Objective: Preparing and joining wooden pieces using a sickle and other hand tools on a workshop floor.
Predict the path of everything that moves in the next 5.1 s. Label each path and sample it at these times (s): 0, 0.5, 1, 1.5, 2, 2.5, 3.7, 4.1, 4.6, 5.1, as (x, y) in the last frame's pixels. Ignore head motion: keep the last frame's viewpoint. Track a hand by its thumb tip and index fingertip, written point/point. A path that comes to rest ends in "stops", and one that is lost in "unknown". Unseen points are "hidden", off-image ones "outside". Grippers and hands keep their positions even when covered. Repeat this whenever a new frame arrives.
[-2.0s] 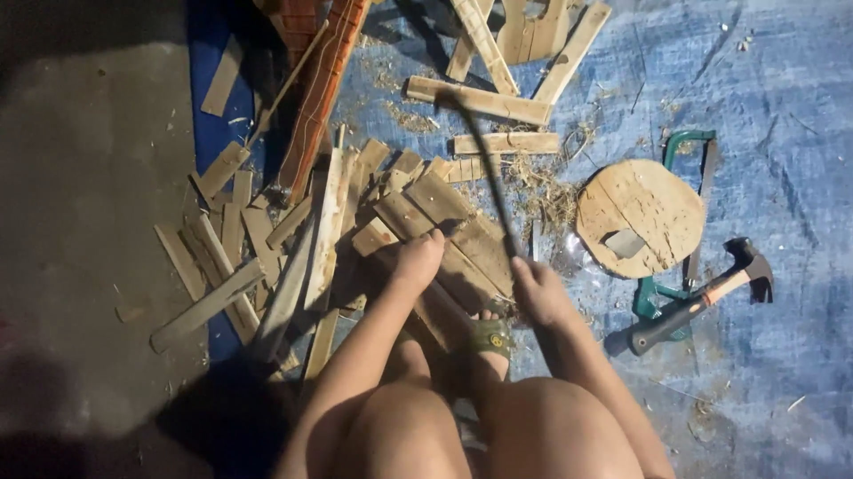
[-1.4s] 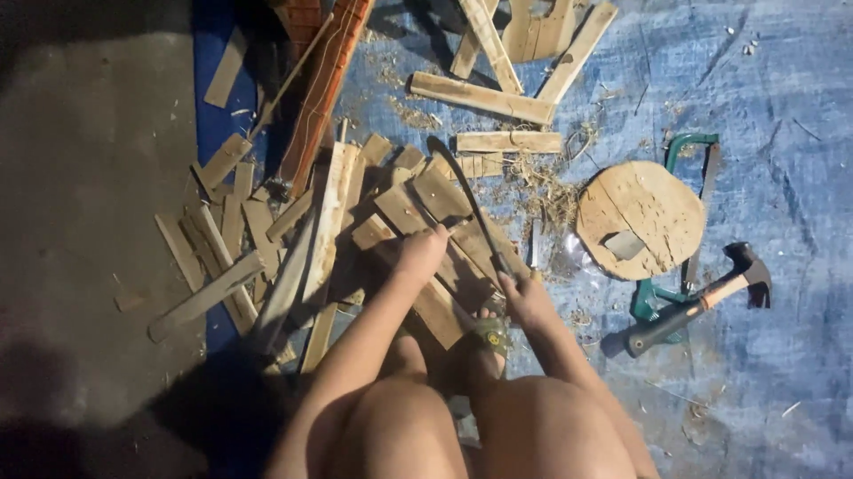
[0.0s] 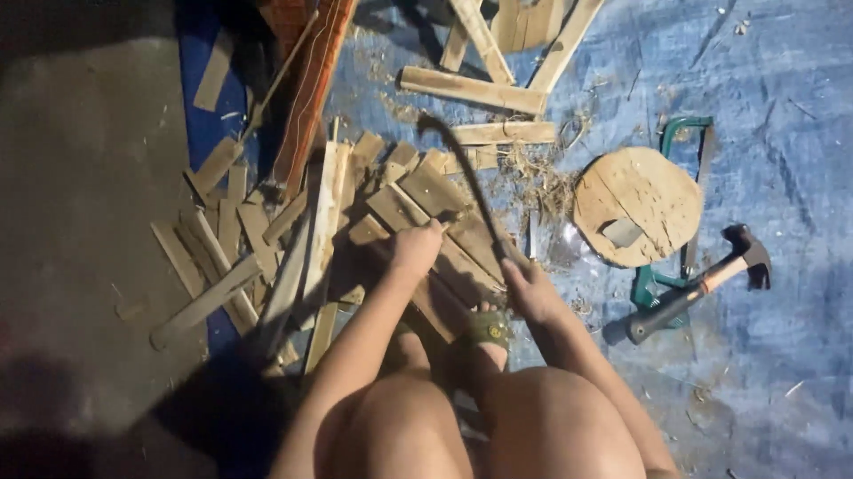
curved sickle: (480, 200) (473, 210) (476, 216) (506, 149) (495, 189) (485, 200) (486, 207) (482, 212) (508, 198) (545, 153)
right hand: (488, 261)/(504, 274) (496, 268)/(501, 287) (498, 273)/(512, 279) (519, 249)/(520, 259) (509, 258)/(514, 275) (499, 266)/(514, 272) (503, 269)/(510, 285) (504, 279)/(515, 295) (519, 263)/(515, 270) (545, 255)/(541, 260)

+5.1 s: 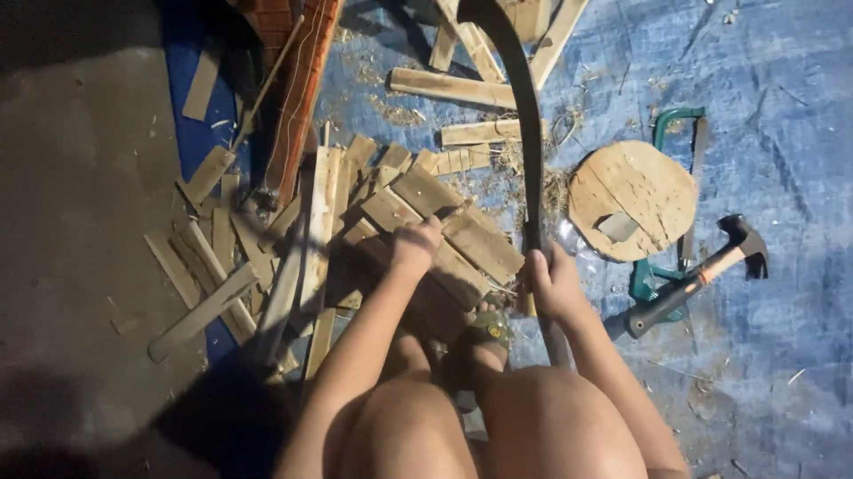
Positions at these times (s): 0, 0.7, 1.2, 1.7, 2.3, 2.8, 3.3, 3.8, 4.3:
curved sickle: (532, 153) (477, 209) (476, 212) (509, 182) (537, 190) (531, 201) (520, 201) stops
short wooden block: (448, 217) (452, 217) (453, 219) (451, 220) (414, 226) (397, 230) stops
pale wooden slat: (283, 283) (283, 283) (283, 283) (283, 283) (283, 283) (283, 283) (283, 283) (282, 270) (284, 303)
left hand: (431, 231)/(428, 229) (439, 231)/(432, 222) (439, 227)/(433, 229) (436, 228)/(431, 230) (416, 240)/(391, 238) (344, 234)/(334, 230) (300, 304)/(293, 310) (275, 324)/(249, 309) (283, 342)/(298, 332)
right hand: (536, 254)/(532, 258) (497, 270)/(510, 281) (495, 269)/(508, 276) (518, 259)/(524, 268) (550, 260)/(568, 270) (550, 274)/(568, 274) (532, 267)/(560, 274) (533, 272)/(558, 267) (540, 271)/(558, 278)

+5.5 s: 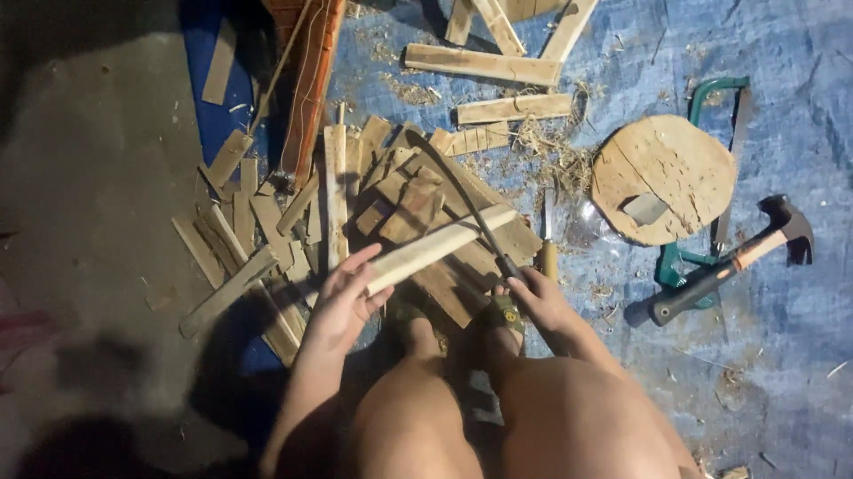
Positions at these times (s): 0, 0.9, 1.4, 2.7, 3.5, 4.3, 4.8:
curved sickle: (469, 206) (478, 254) (489, 225) (468, 270) (475, 254) (498, 227) (487, 233)
pale wooden slat: (437, 247) (450, 236) (454, 248) (460, 255) stops
left hand: (373, 262)/(377, 247) (420, 284)/(399, 273) (431, 305)/(409, 279) (445, 322)/(423, 294) (436, 316)/(427, 292) (423, 313)/(422, 297) (419, 318)/(416, 301)
right hand: (510, 281)/(510, 285) (514, 302)/(519, 294) (535, 300)/(543, 291) (515, 321)/(520, 309) (524, 313)/(532, 302) (543, 290)/(552, 291) (535, 293)/(551, 287)

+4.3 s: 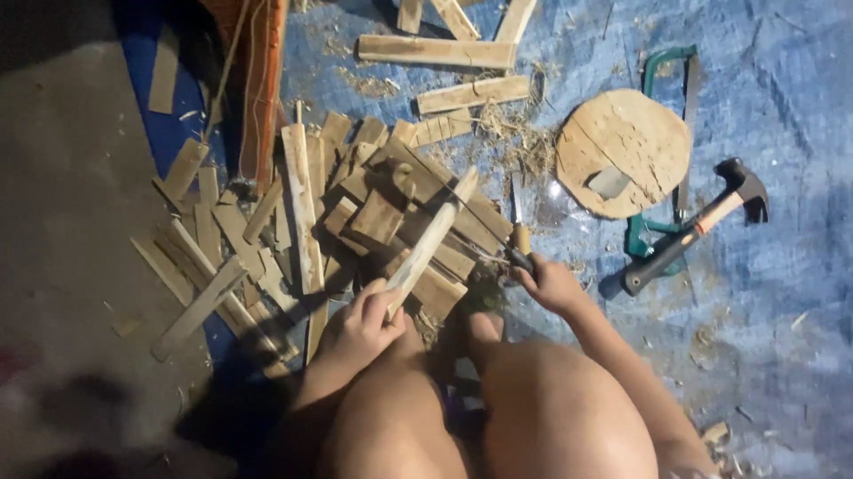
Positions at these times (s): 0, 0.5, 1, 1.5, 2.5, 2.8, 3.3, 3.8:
curved sickle: (469, 213) (460, 220) (540, 189) (509, 180) (508, 188) (514, 191) (510, 191) (505, 190)
pale wooden slat: (433, 239) (431, 241) (389, 234) (308, 176) (323, 189) stops
bark-edged wooden slat: (216, 286) (216, 286) (216, 286) (216, 286) (216, 286) (203, 283) (200, 293) (216, 298)
left hand: (400, 308)/(396, 291) (396, 313)/(391, 296) (349, 307)/(330, 283) (302, 257)/(283, 250) (225, 310)/(212, 308) (250, 303)/(227, 315) (243, 294)/(244, 315) (266, 304)/(257, 317)
right hand: (519, 271)/(528, 271) (512, 275)/(527, 267) (547, 250)/(560, 257) (532, 249)/(553, 246) (529, 259)/(545, 260) (538, 268)/(558, 263) unknown

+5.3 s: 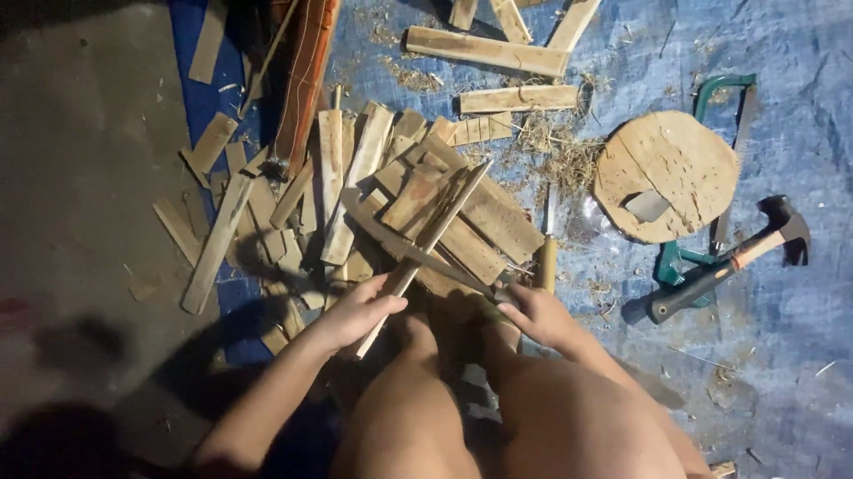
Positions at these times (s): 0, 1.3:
curved sickle: (424, 258) (448, 223)
left hand: (417, 300)/(396, 279) (399, 294)/(399, 299)
right hand: (501, 307)/(506, 297) (511, 274)/(529, 271)

